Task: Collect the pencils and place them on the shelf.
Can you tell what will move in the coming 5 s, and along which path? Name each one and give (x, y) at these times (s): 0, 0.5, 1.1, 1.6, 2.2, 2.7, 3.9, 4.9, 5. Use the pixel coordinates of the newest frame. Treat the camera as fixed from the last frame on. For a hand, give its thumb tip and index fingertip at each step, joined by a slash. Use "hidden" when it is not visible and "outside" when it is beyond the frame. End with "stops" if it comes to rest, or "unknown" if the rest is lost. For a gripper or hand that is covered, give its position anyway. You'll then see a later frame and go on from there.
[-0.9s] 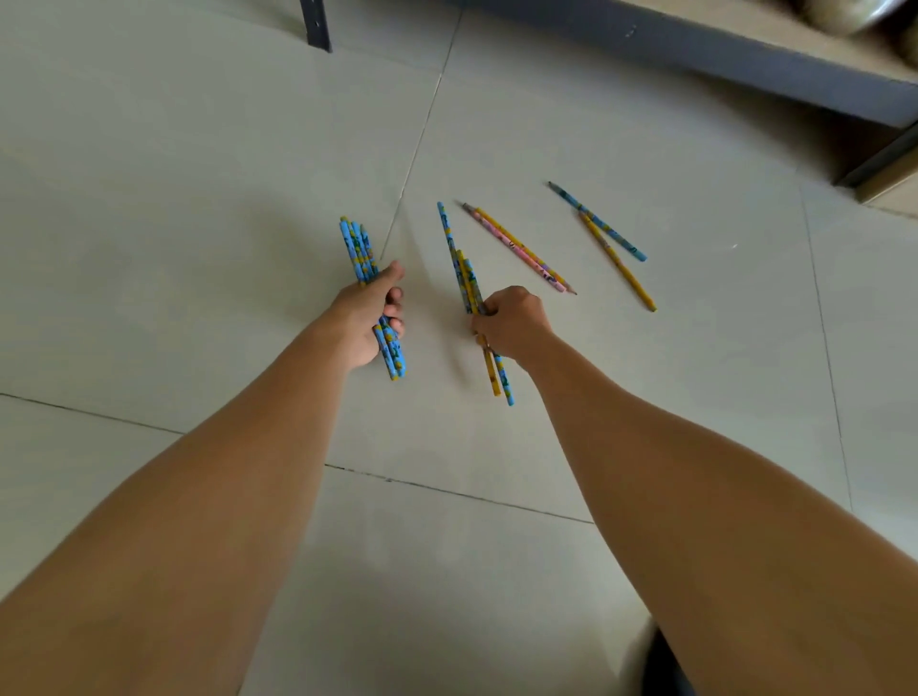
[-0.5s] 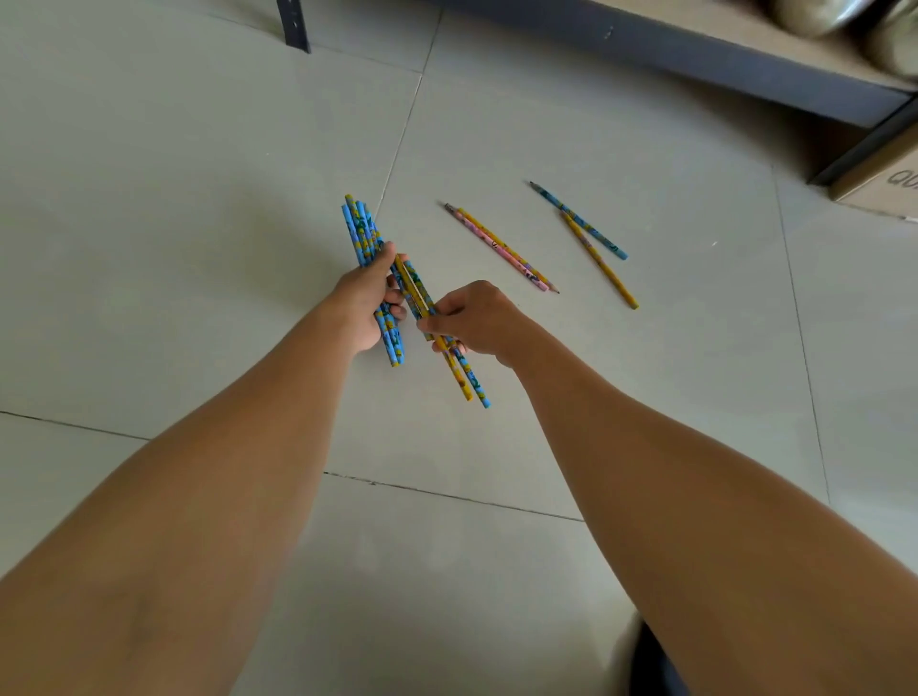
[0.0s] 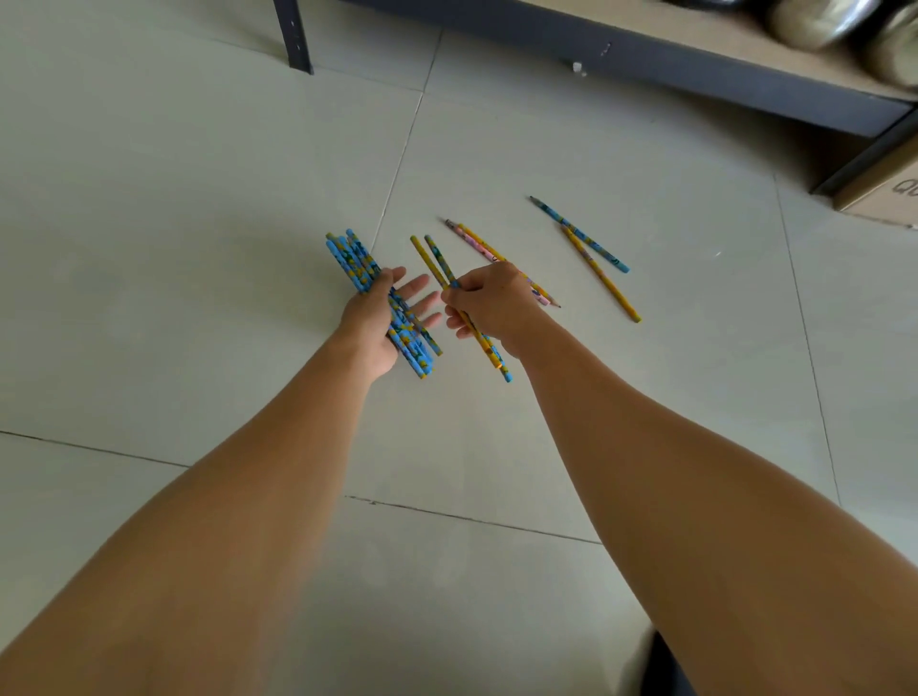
bundle of pencils: (382, 303) (424, 313) (404, 313) (393, 308) (421, 306) (445, 307) (400, 296) (373, 223) (370, 216)
pink patterned pencil: (495, 261) (495, 261) (493, 269) (435, 285) (415, 305) (440, 308) (394, 297) hidden hidden
yellow pencil: (508, 264) (508, 264) (505, 275) (448, 297) (434, 314) (458, 316) (410, 303) hidden hidden
blue patterned pencil: (579, 234) (579, 234) (579, 234) (579, 234) (579, 234) (579, 234) (457, 256) hidden hidden
yellow pencil: (601, 274) (601, 274) (601, 274) (601, 274) (595, 273) (591, 272) (451, 264) hidden hidden
left hand: (386, 273)/(408, 277) (435, 280)/(443, 286) (421, 280)/(410, 295) (415, 264)/(409, 289) (432, 270)/(435, 292) (462, 274)/(460, 290) (415, 248)/(410, 278) (396, 191)/(391, 222) (399, 187)/(390, 207)
right hand: (449, 297)/(452, 304) (490, 279)/(470, 278) (523, 295)/(524, 285) (454, 319)/(458, 323) (560, 265)/(559, 259) (612, 282)/(607, 275) (454, 277)/(459, 284) (381, 262)/(391, 279) (376, 258)/(389, 275)

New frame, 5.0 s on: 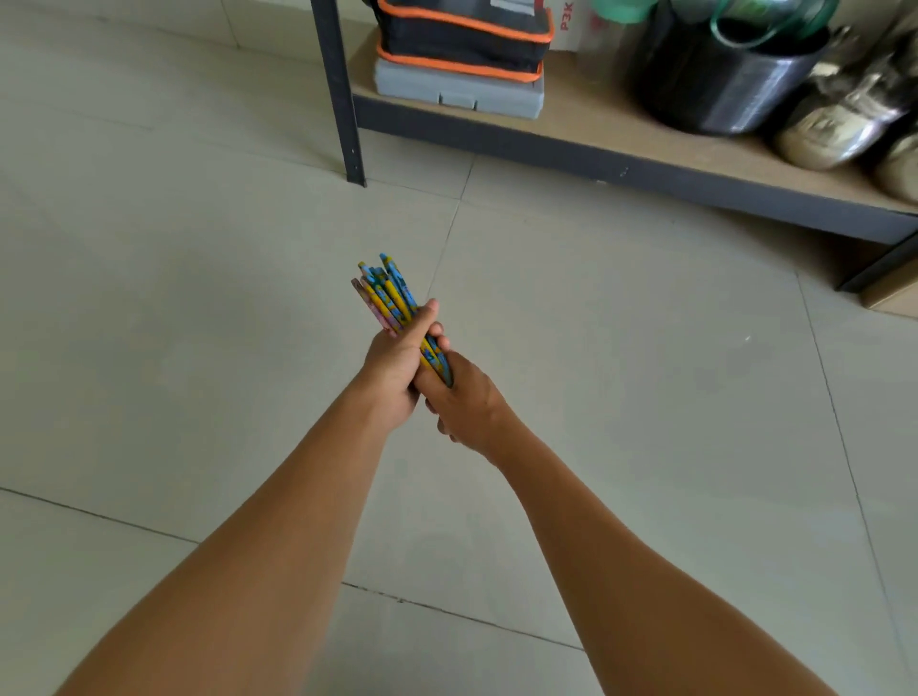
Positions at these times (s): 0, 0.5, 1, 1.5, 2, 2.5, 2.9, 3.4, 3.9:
bundle of pencils: (410, 329) outside hidden hidden hidden hidden hidden hidden hidden
left hand: (437, 303)/(428, 322) outside unknown
right hand: (414, 367)/(424, 379) outside/(576, 28) unknown

